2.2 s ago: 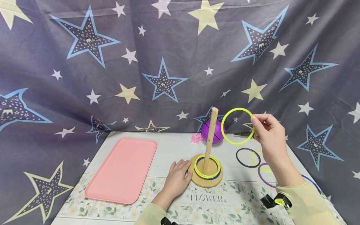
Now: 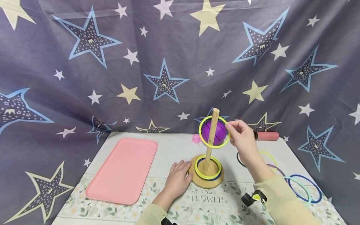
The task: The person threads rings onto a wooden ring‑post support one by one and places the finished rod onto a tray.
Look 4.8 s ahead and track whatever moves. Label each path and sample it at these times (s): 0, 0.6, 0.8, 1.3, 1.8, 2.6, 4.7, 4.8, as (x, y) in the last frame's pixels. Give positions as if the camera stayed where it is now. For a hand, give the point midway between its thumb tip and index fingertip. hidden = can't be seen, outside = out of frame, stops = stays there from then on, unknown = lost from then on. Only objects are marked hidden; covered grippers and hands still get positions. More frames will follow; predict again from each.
yellow plastic ring: (214, 132) (212, 143) (211, 145) (211, 151) (210, 156) (209, 161) (208, 165) (209, 165)
right hand: (222, 125) (218, 135) (218, 138) (217, 145) (216, 149) (214, 154) (214, 159) (214, 159)

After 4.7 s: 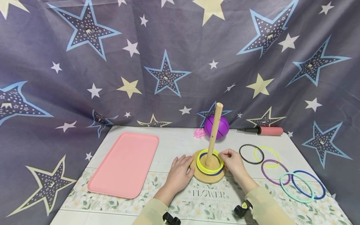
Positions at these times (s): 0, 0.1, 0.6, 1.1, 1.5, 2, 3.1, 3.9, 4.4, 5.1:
right hand: (216, 154) (216, 154) (215, 154) (218, 152) (223, 149) (235, 147) (262, 151) (259, 153) (259, 153) (259, 149)

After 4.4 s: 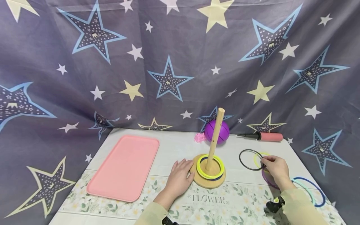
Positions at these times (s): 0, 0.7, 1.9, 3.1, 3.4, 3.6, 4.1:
black plastic ring: (251, 159) (252, 158) (251, 143) (251, 129) (249, 124) (246, 122) (236, 119)
right hand: (259, 158) (260, 154) (259, 140) (257, 126) (254, 122) (252, 120) (243, 116)

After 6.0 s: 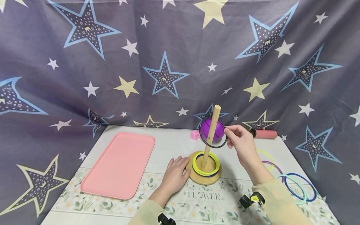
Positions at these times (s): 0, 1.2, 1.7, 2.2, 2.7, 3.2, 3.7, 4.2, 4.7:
black plastic ring: (214, 133) (208, 150) (207, 156) (207, 160) stops
right hand: (220, 129) (215, 146) (214, 151) (213, 154) (213, 156) (212, 156) (214, 154) (225, 149) (243, 146)

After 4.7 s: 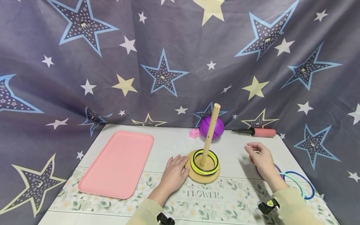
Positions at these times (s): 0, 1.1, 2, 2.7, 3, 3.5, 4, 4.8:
yellow plastic ring: (260, 158) (260, 158) (261, 158) (260, 158) (260, 158) (261, 161) (261, 157) (259, 146)
right hand: (242, 145) (268, 149) (270, 156) (268, 157) (268, 158) (268, 161) (268, 155) (267, 143)

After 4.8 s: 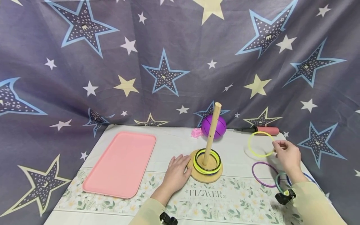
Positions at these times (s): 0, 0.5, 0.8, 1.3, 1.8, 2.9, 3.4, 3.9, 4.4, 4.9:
yellow plastic ring: (261, 144) (257, 137) (255, 134) (253, 127) (252, 121) (239, 114) (230, 113) (223, 114) (219, 117) (216, 124)
right hand: (270, 142) (266, 136) (264, 132) (262, 126) (259, 120) (248, 112) (240, 111) (232, 112) (228, 114) (225, 121)

